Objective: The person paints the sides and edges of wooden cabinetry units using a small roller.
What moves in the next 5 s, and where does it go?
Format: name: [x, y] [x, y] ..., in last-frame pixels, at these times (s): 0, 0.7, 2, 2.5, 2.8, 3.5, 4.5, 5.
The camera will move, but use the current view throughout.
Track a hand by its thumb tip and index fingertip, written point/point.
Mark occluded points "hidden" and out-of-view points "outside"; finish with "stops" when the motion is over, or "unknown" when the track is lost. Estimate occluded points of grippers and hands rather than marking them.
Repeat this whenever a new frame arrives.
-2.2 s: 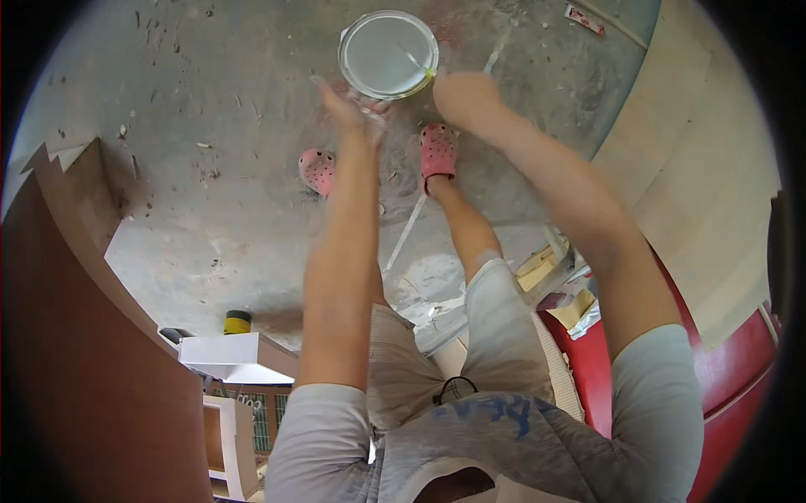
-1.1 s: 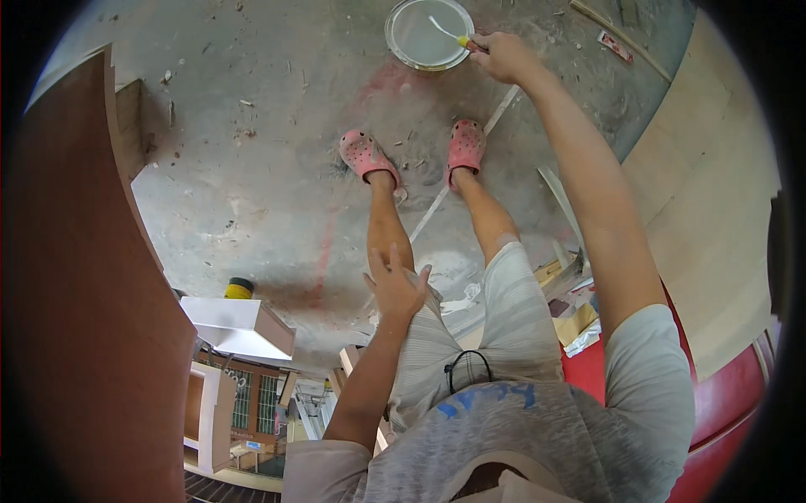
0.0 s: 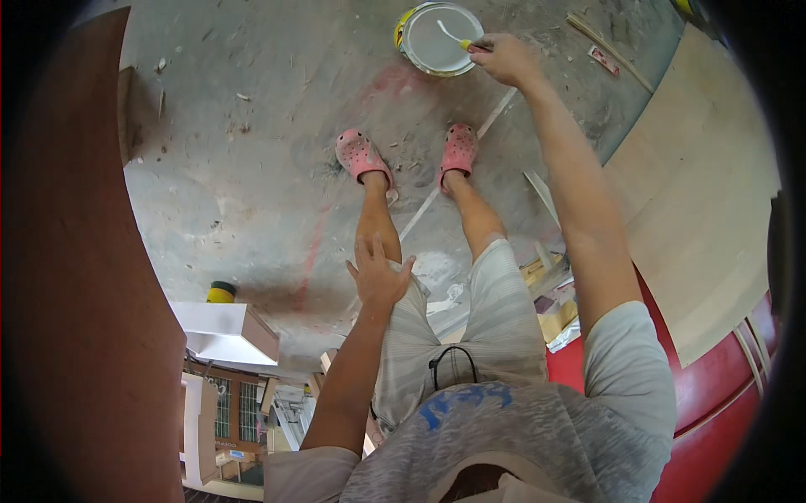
small paint roller with yellow-tipped handle: [461, 41] [474, 45] [484, 46] [491, 90] [475, 102] hidden hidden hidden
left hand: [410, 261]/[373, 233] [407, 262]/[369, 234] [403, 260]/[366, 232] [400, 263]/[365, 234] [405, 257]/[370, 235] [378, 309]/[351, 289] [410, 335]/[407, 324] [404, 357]/[398, 344]
right hand: [482, 57]/[483, 46] [491, 60]/[493, 49] [509, 62]/[507, 53] [523, 131]/[533, 128] [511, 135]/[519, 133] outside unknown

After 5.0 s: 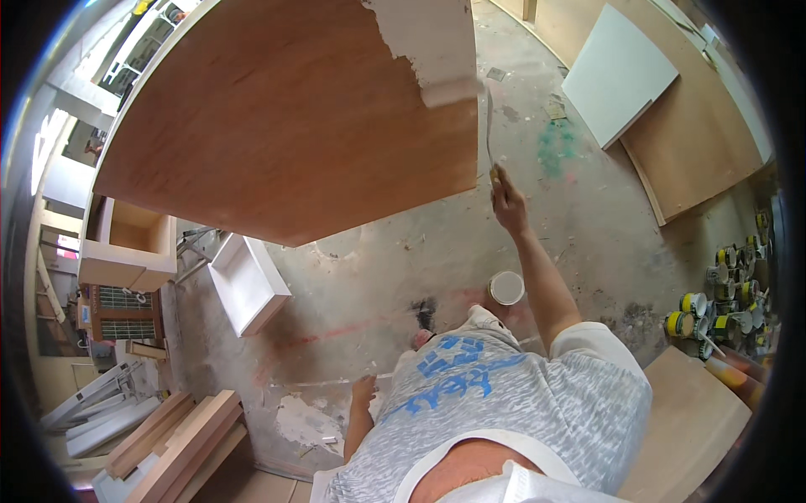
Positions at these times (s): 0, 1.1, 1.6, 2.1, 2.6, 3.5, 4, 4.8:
small paint roller with yellow-tipped handle: [489, 141] [490, 184] [482, 207] [502, 169] [488, 5] [496, 116] [436, 64] [465, 214]
left hand: [375, 376]/[373, 374] [375, 406]/[369, 405] [385, 416]/[382, 415] [389, 393]/[383, 390] [373, 375]/[373, 376] [376, 372]/[376, 369] [381, 379]/[384, 380] [358, 394]/[354, 394]
right hand: [496, 180]/[498, 162] [502, 216]/[503, 207] [486, 218]/[486, 224] [515, 198]/[515, 190] [511, 52]/[514, 39] [507, 163]/[509, 142] [449, 111]/[455, 84] [470, 227]/[473, 226]

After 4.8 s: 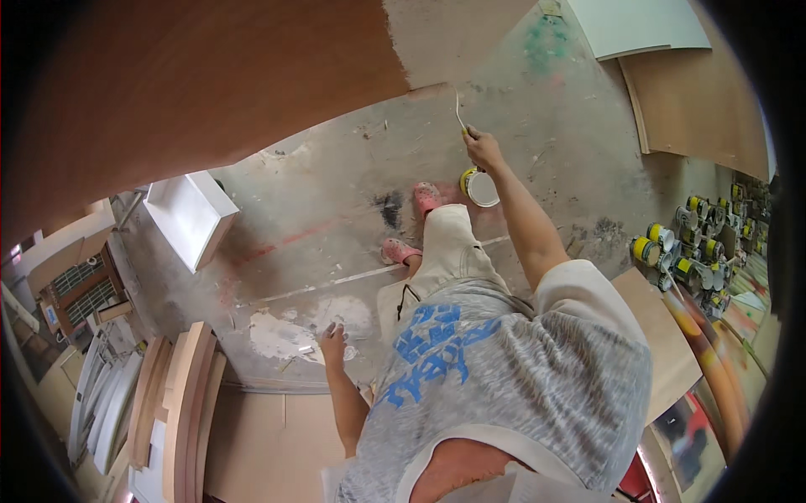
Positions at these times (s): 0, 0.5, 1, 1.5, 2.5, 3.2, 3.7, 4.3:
small paint roller with yellow-tipped handle: [458, 114] [489, 100] hidden hidden [425, 117] [414, 63] hidden [404, 91]
left hand: [340, 326]/[335, 323] [355, 307]/[349, 304] [335, 290]/[335, 285] [337, 317]/[337, 313] [338, 325]/[333, 322] [312, 284]/[309, 279] [322, 295]/[324, 292] [311, 299]/[309, 295]
right hand: [465, 132]/[466, 129] [500, 136]/[499, 125] unknown

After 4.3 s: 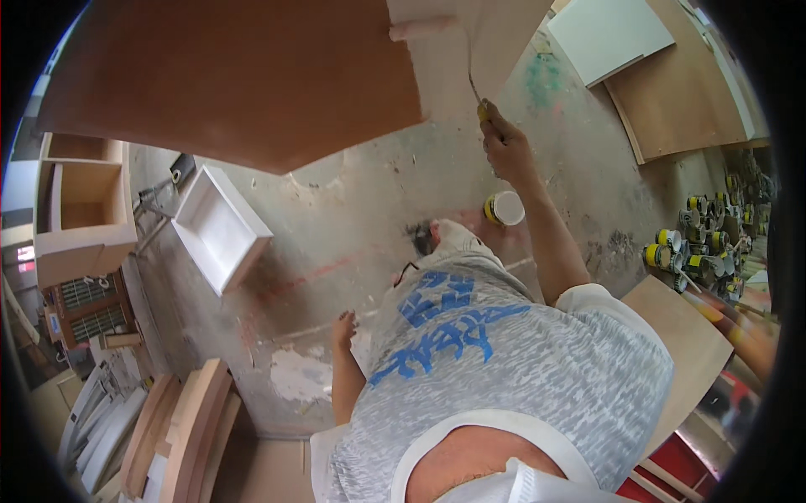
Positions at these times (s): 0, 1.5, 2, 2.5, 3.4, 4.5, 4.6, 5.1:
small paint roller with yellow-tipped handle: [471, 78] outside outside [495, 103] [520, 72] [549, 76] [532, 98] [512, 129]
left hand: [353, 312]/[350, 311] [359, 320]/[358, 319] [370, 329]/[370, 329] [374, 321]/[365, 320] [377, 288]/[369, 288] [370, 296]/[366, 295] [376, 290]/[369, 289] [414, 265]/[400, 267]
right hand: [484, 123]/[486, 104] outside [569, 1]/outside [505, 138]/[504, 126] [531, 118]/[530, 101] [560, 115]/[559, 100] [543, 135]/[542, 123] [522, 150]/[525, 157]

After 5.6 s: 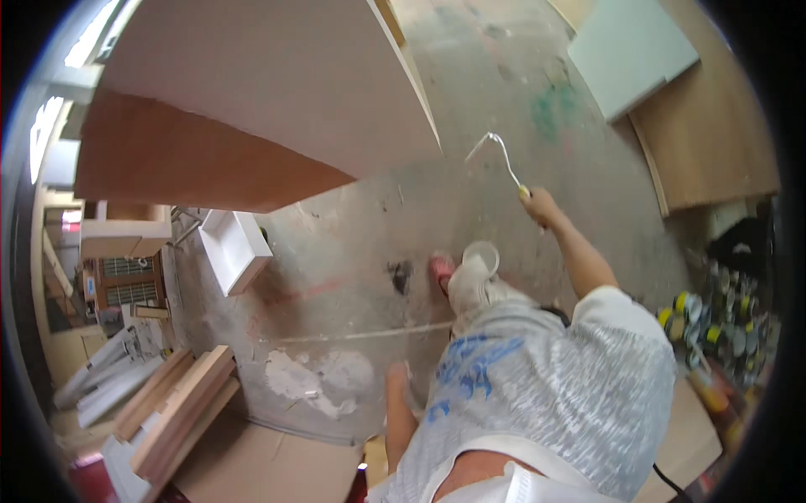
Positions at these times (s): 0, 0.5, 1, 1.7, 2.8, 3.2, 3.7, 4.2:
small paint roller with yellow-tipped handle: [509, 167] [515, 60] outside outside [449, 75] [460, 114] [456, 118] [450, 58]
left hand: [407, 365]/[404, 368] [484, 377]/[485, 378] [504, 326]/[505, 327] unknown
right hand: [520, 200]/[529, 202] [543, 114]/[533, 114] outside outside [493, 81]/[472, 75] [485, 111]/[474, 113] [478, 114]/[477, 119] [486, 57]/[470, 58]

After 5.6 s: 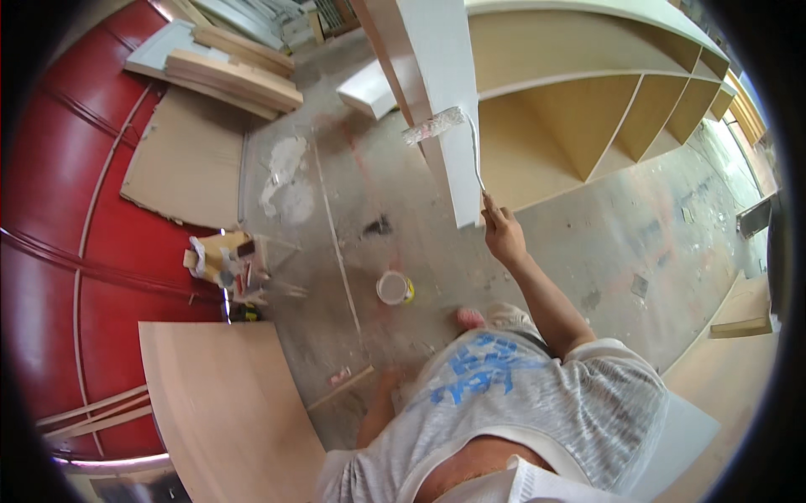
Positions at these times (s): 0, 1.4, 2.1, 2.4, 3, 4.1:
small paint roller with yellow-tipped handle: [477, 167] [493, 160] [495, 238] [490, 239] [497, 233] [415, 108]
left hand: [408, 369]/[406, 370] [406, 379]/[403, 377] [407, 402]/[401, 403] [403, 395]/[398, 395] [371, 381]/[370, 386] [303, 285]/[305, 288]
right hand: [484, 214]/[485, 191] [498, 207]/[501, 187] [504, 261]/[502, 250] [496, 257]/[496, 255] [505, 254]/[507, 247] [387, 170]/[413, 158]

